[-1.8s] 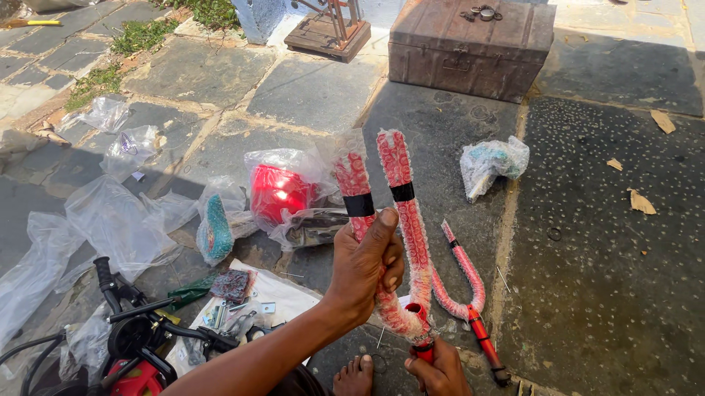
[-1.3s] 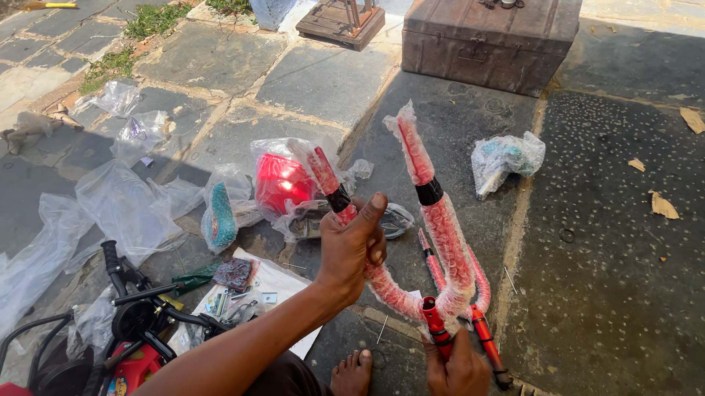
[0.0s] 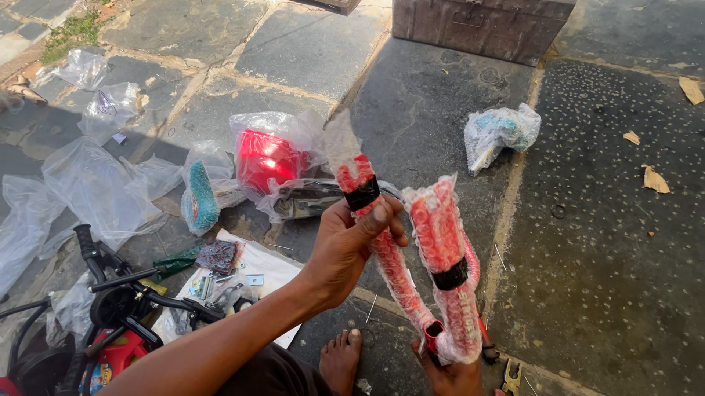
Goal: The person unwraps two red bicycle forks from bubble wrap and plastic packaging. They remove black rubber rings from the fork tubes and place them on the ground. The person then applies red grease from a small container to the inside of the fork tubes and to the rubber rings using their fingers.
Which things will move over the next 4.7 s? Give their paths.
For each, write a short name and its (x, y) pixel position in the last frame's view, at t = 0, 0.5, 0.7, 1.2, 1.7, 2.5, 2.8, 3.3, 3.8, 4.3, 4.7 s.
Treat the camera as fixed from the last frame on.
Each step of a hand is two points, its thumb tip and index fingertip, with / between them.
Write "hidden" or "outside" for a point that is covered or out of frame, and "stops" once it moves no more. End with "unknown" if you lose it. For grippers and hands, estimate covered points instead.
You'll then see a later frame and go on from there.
red bubble-wrapped bicycle fork: (430, 308) (427, 286) (419, 305) (414, 311) (419, 300) (437, 270) (440, 274) (373, 278) (370, 300) (377, 300) (391, 299)
red bubble-wrapped bicycle fork: (474, 280) (474, 280) (474, 280) (474, 280) (474, 280) (474, 280) (474, 280) (474, 280) (474, 280) (475, 300) (450, 274)
small black lock ring: hidden hidden hidden hidden hidden hidden (442, 392) (452, 381) (461, 372) (441, 381) (441, 382)
stack of black rings: hidden hidden hidden hidden hidden hidden (440, 384) (447, 374) (452, 367) (434, 375) (435, 375)
left hand: (373, 198)/(381, 193) (372, 202)/(382, 176) (329, 176)/(366, 168) (380, 228)/(397, 203) (414, 240)/(419, 214) (433, 257)/(424, 263) (420, 289)/(398, 284) (387, 271)/(377, 268) (376, 300)/(386, 303) (388, 303)/(404, 304) (470, 221)/(457, 229)
right hand: (424, 336)/(435, 315) (430, 353)/(436, 332) unknown

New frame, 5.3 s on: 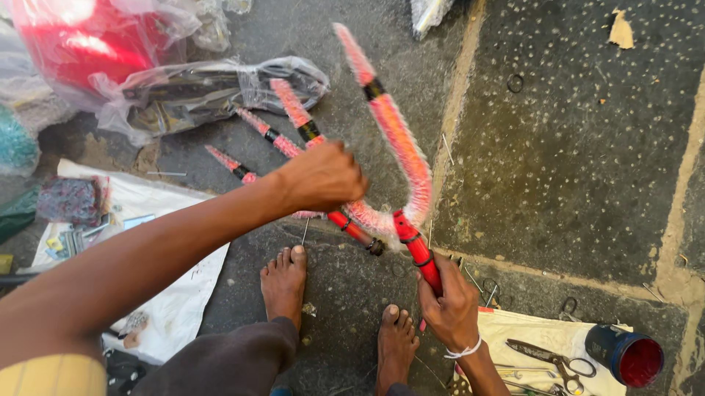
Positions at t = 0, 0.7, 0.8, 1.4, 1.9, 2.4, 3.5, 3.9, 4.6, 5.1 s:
red bubble-wrapped bicycle fork: (391, 207) (356, 227) (351, 224) (364, 220) (335, 229) (321, 234) (321, 238) stops
small black lock ring: hidden hidden hidden hidden hidden (423, 260) (411, 264) stops
left hand: (351, 195)/(341, 186) (366, 279)/(384, 254) (354, 274)/(367, 244) (361, 271)/(372, 247) (333, 264)/(331, 239) (321, 261)/(313, 241) (317, 262)/(312, 245) (315, 262)/(309, 248) stops
right hand: (425, 273)/(434, 254) (396, 289)/(393, 259) (395, 290)/(392, 257) (397, 286)/(395, 258) (394, 270)/(394, 253) (409, 261)/(403, 257) (405, 265)/(397, 255) (404, 268)/(397, 256) (399, 265)/(391, 254) (397, 267)/(389, 255)

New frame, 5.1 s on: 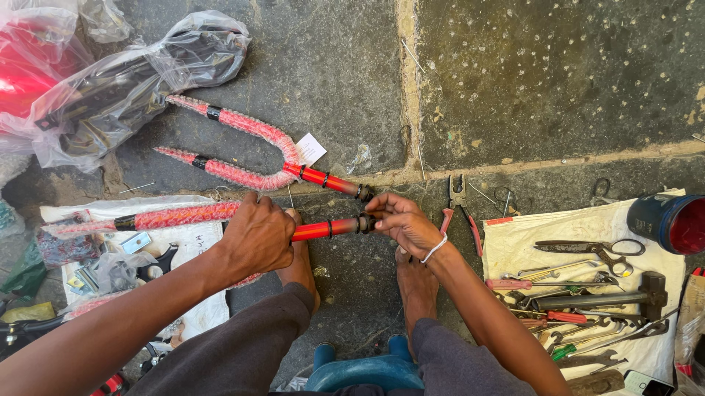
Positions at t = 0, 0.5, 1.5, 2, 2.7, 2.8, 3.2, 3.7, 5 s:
red bubble-wrapped bicycle fork: (251, 234) (252, 235) (247, 232) (252, 234) (250, 236) (253, 234) (252, 233) (255, 233) (322, 63)
small black lock ring: (371, 223) (377, 221) (480, 145) (503, 128) stops
stack of black rings: (362, 224) (364, 222) (359, 216) (366, 217) (363, 224) (366, 221) (365, 219) (370, 224) (517, 141)
left hand: (279, 244)/(271, 233) (278, 245)/(270, 234) (278, 239)/(272, 227) (281, 244)/(270, 232) (280, 246)/(272, 230) (280, 246)/(272, 231) (280, 243)/(273, 229) (284, 248)/(274, 233) (343, 83)/(347, 44)
right hand: (377, 219)/(367, 209) (373, 209)/(365, 213) (460, 161)/(474, 140) (379, 215)/(369, 204) (380, 213)/(369, 203) (380, 210)/(369, 206) (382, 215)/(368, 203) (364, 218)/(351, 214) (425, 167)/(436, 152)

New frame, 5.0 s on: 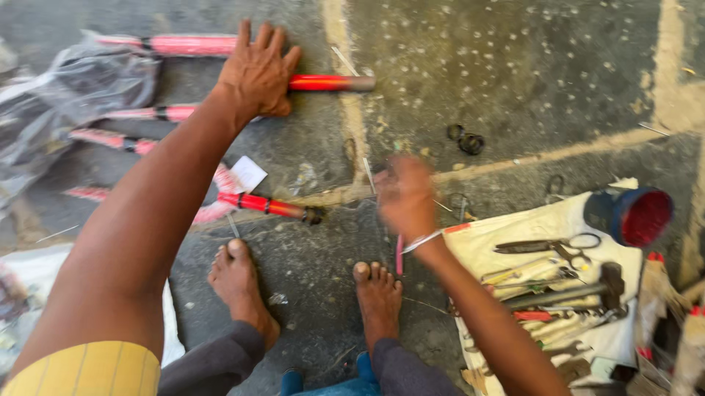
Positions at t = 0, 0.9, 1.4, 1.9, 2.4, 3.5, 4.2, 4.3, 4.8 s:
red bubble-wrapped bicycle fork: (211, 191) (208, 230) (215, 229) (200, 244) (201, 254) (199, 256) (195, 262) stops
small black lock ring: (317, 216) hidden hidden (332, 235) (329, 241) (327, 239) (324, 243) (325, 238) (323, 234)
stack of black rings: (308, 215) hidden hidden (326, 236) (320, 243) (318, 239) (315, 245) (316, 240) (315, 237)
left hand: (286, 97)/(285, 56) (248, 252)/(263, 229) (248, 249)/(259, 213) (238, 254)/(235, 226) (229, 261)/(227, 236) (226, 262)/(226, 240) stops
right hand: (379, 178)/(389, 162) (304, 264)/(308, 243) (305, 260)/(312, 241) (337, 224)/(327, 226) (335, 224)/(331, 219) (331, 230)/(328, 219) (331, 228)/(328, 223) (331, 229)/(328, 227) (333, 230)/(328, 217)

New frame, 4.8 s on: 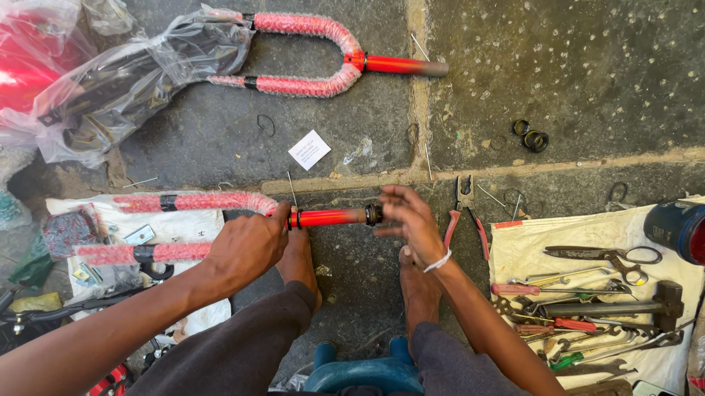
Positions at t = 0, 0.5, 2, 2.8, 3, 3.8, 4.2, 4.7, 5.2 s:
small black lock ring: (378, 213) (377, 212) (511, 153) (531, 138) stops
stack of black rings: (370, 215) (368, 213) (370, 216) (375, 213) (373, 221) (375, 221) (373, 220) (374, 220) (383, 223)
right hand: (385, 213)/(380, 200) (382, 216)/(374, 204) (501, 159)/(500, 151) (384, 211)/(377, 201) (384, 219)/(377, 203) (385, 213)/(380, 200) (382, 217)/(372, 204) (379, 215)/(369, 208) (378, 214)/(366, 208)

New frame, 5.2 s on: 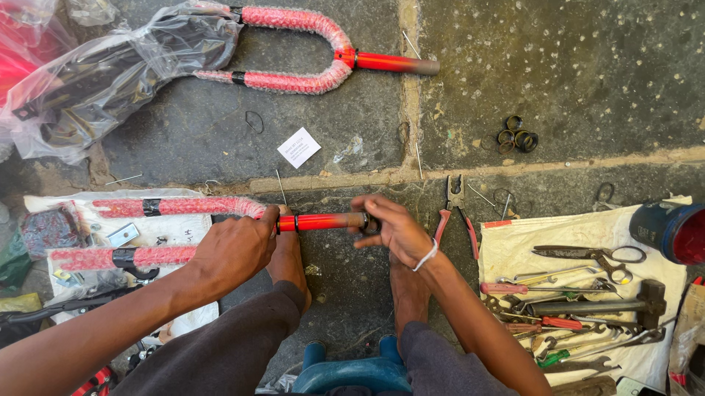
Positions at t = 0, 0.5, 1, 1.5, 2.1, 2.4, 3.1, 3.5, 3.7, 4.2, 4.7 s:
red bubble-wrapped bicycle fork: (249, 223) (264, 229) (254, 228) (251, 227) (298, 201) (322, 223) outside (176, 357) (208, 320) (174, 343) (177, 349)
stack of black rings: (370, 223) (371, 199) (408, 220) (525, 168) (549, 165) stops
dark blue tub of red grease: (670, 231) (670, 231) (670, 231) (670, 231) outside outside (375, 281) (356, 263) stops
left hand: (269, 237)/(268, 212) (281, 243)/(284, 217) (277, 238)/(276, 213) (278, 234)/(275, 202) (294, 210)/(297, 182) (276, 188)/(288, 173) outside (192, 367)/(207, 352) (232, 328)/(234, 323) (167, 384)/(216, 332) outside/(212, 336)
right hand: (365, 214)/(353, 208) (352, 205)/(351, 208) (393, 236)/(398, 233) (515, 171)/(524, 156) outside outside (367, 287)/(370, 224) (415, 247)/(414, 213) (409, 274)/(392, 228) (384, 270)/(385, 221) (417, 250)/(406, 232)

